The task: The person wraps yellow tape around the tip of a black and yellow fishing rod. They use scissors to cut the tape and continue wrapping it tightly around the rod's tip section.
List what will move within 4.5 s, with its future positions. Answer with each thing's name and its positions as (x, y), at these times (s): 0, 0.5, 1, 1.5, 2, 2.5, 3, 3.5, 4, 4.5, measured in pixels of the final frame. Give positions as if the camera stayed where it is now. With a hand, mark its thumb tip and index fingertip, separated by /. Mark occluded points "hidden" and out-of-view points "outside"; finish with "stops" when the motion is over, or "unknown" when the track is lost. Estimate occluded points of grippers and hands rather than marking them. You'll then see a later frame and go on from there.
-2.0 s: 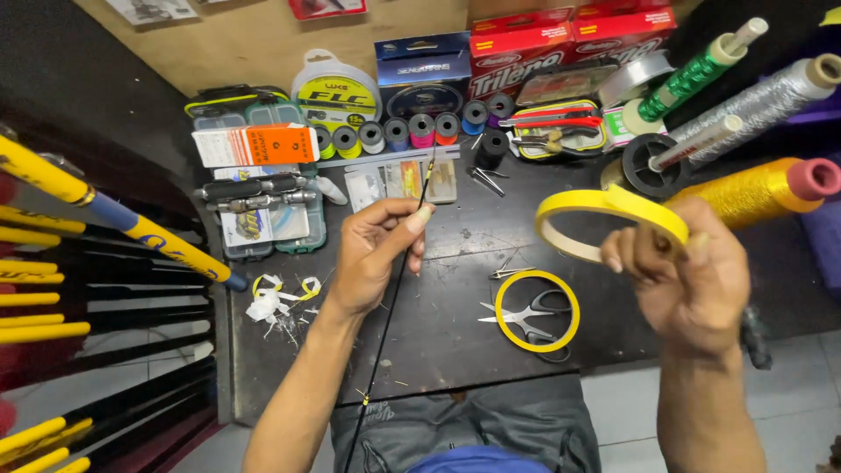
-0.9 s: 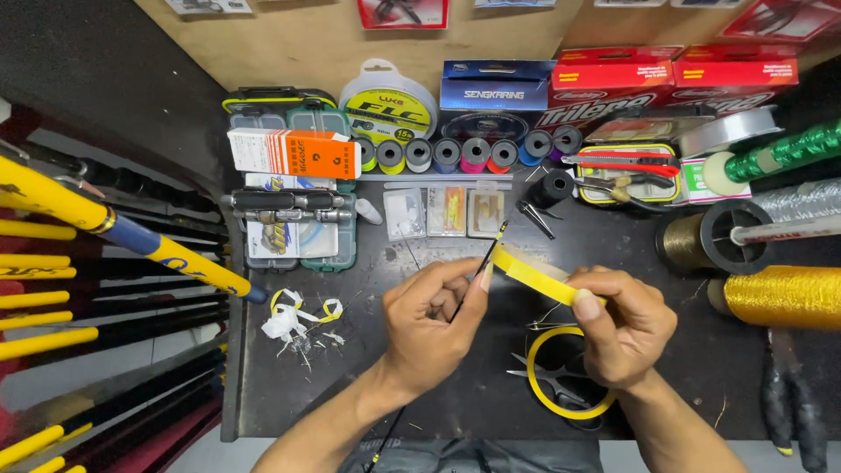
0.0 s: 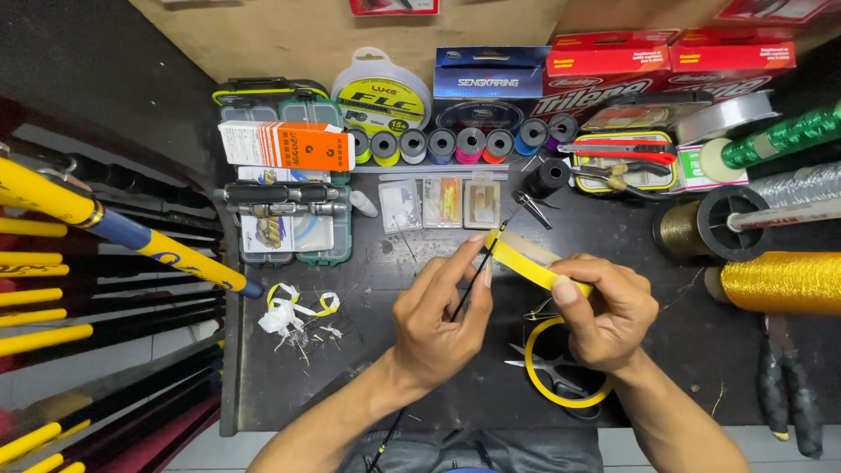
thin black fishing rod with yellow bands: (440, 339) (434, 343) (436, 342) (438, 344) (439, 344) (435, 350) (438, 350) (450, 351) (450, 351) (456, 354)
left hand: (482, 276)/(479, 238) (472, 272)/(489, 234) (481, 277)/(471, 229) (481, 275)/(491, 247) (480, 275)/(492, 245) (493, 289)/(499, 255) (491, 289)/(490, 277) (495, 276)/(519, 282) (498, 280)/(510, 286) (502, 286)/(519, 293)
right hand: (560, 283)/(545, 276) (555, 284)/(543, 277) (554, 284)/(542, 278) (551, 285)/(539, 279) (550, 281)/(540, 274) (537, 270)/(544, 288) (543, 271)/(560, 305) (547, 274)/(562, 307) (546, 275)/(559, 308) (539, 270)/(544, 296)

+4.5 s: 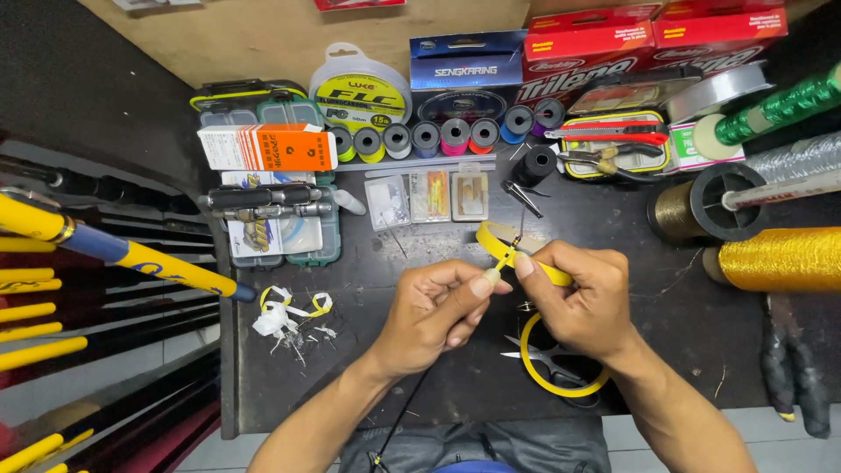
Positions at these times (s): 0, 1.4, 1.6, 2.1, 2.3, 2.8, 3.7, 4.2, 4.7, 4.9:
thin black fishing rod with yellow bands: (442, 348) (438, 402) (435, 422) outside outside outside outside outside outside outside
wider yellow tape roll: (524, 255) (504, 312) (503, 334) (483, 439) (469, 453) (464, 458) (494, 435) (524, 412) stops
left hand: (485, 277)/(503, 284) outside outside outside outside outside outside (488, 451)/(468, 439) (482, 464)/(477, 461) (476, 465)/(493, 465)
right hand: (522, 260)/(529, 285) (520, 281)/(523, 287) (525, 303)/(522, 300) (501, 433)/(499, 429) (495, 464)/(492, 456) outside/(485, 464) (514, 429)/(514, 427) (526, 424)/(537, 433) (519, 426)/(562, 461) (515, 431)/(559, 468)

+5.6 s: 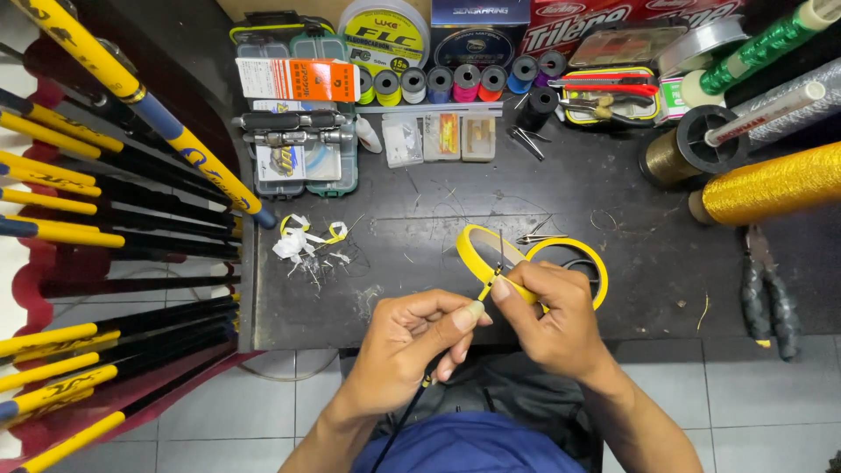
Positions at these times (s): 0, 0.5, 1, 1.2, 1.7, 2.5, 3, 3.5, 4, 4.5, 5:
thin black fishing rod with yellow bands: (438, 364) (425, 353) (394, 344) (393, 342) (403, 347) (404, 335) (422, 347) (441, 351) (441, 349) (421, 353) (408, 353)
wider yellow tape roll: (501, 265) (500, 284) (455, 282) (457, 277) (466, 281) (465, 269) (479, 278) (494, 294) (497, 294) (479, 291) (469, 282)
narrow yellow tape roll: (565, 275) (565, 275) (564, 277) (568, 271) (621, 146) (602, 129) stops
black-handled scissors: (573, 273) (573, 273) (573, 273) (573, 273) (573, 273) (546, 280) (583, 269) (545, 274) (524, 278) (574, 255) (562, 279)
left hand: (470, 315)/(487, 325) (481, 290)/(475, 293) (448, 284)/(441, 292) (445, 283)/(441, 287) (456, 288)/(453, 291) (459, 281)/(450, 289) (480, 290)/(469, 297) (497, 302)/(487, 307) (500, 302)/(497, 300) (484, 293)/(484, 292) (470, 286)/(471, 287)
right hand: (498, 283)/(512, 311) (517, 309)/(504, 308) (536, 313)/(550, 292) (549, 302)/(556, 296) (584, 173)/(597, 174) (570, 316)/(550, 262) (622, 298)/(583, 247) (613, 283)/(572, 247) (592, 269)/(570, 261) (613, 282)/(579, 230) (571, 306)/(560, 259)

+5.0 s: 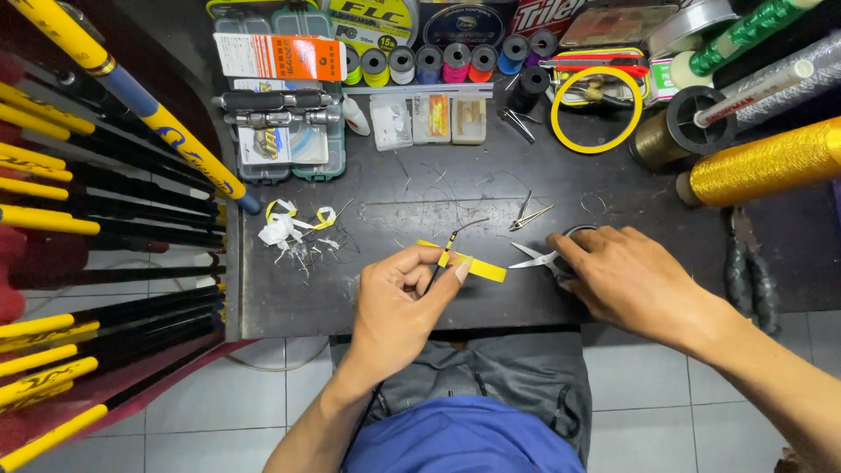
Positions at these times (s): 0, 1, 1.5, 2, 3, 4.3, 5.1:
thin black fishing rod with yellow bands: (401, 335) (422, 350) (443, 357) (458, 348) (465, 339) (472, 339) (476, 332)
wider yellow tape roll: (463, 261) (561, 236) stops
black-handled scissors: (555, 259) (552, 227) stops
left hand: (463, 267)/(464, 267) (468, 290)/(446, 225) (486, 298)/(469, 230) (449, 365)/(464, 366) (476, 345)/(477, 332) (488, 327)/(484, 317) (492, 322)/(487, 311)
right hand: (563, 287)/(552, 240) (544, 272)/(535, 264) (505, 280)/(480, 273) (514, 264)/(521, 263) (500, 294)/(504, 295) (510, 284)/(515, 296) (516, 282)/(511, 285)

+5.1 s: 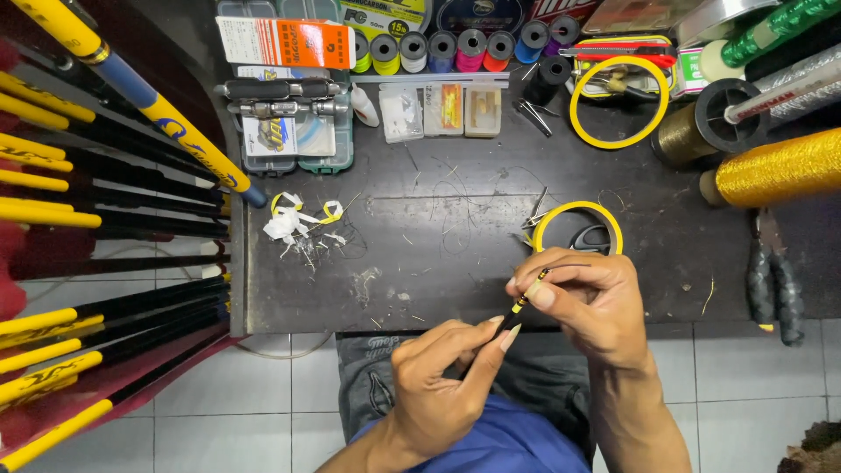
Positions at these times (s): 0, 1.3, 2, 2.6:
thin black fishing rod with yellow bands: (489, 344) (491, 346) (481, 338) (441, 340)
left hand: (506, 335)/(502, 323) (504, 330)/(502, 320) (499, 315)/(494, 310) (489, 291)/(482, 274)
right hand: (533, 292)/(527, 294) (534, 287)/(535, 293) (538, 268)/(526, 275) outside

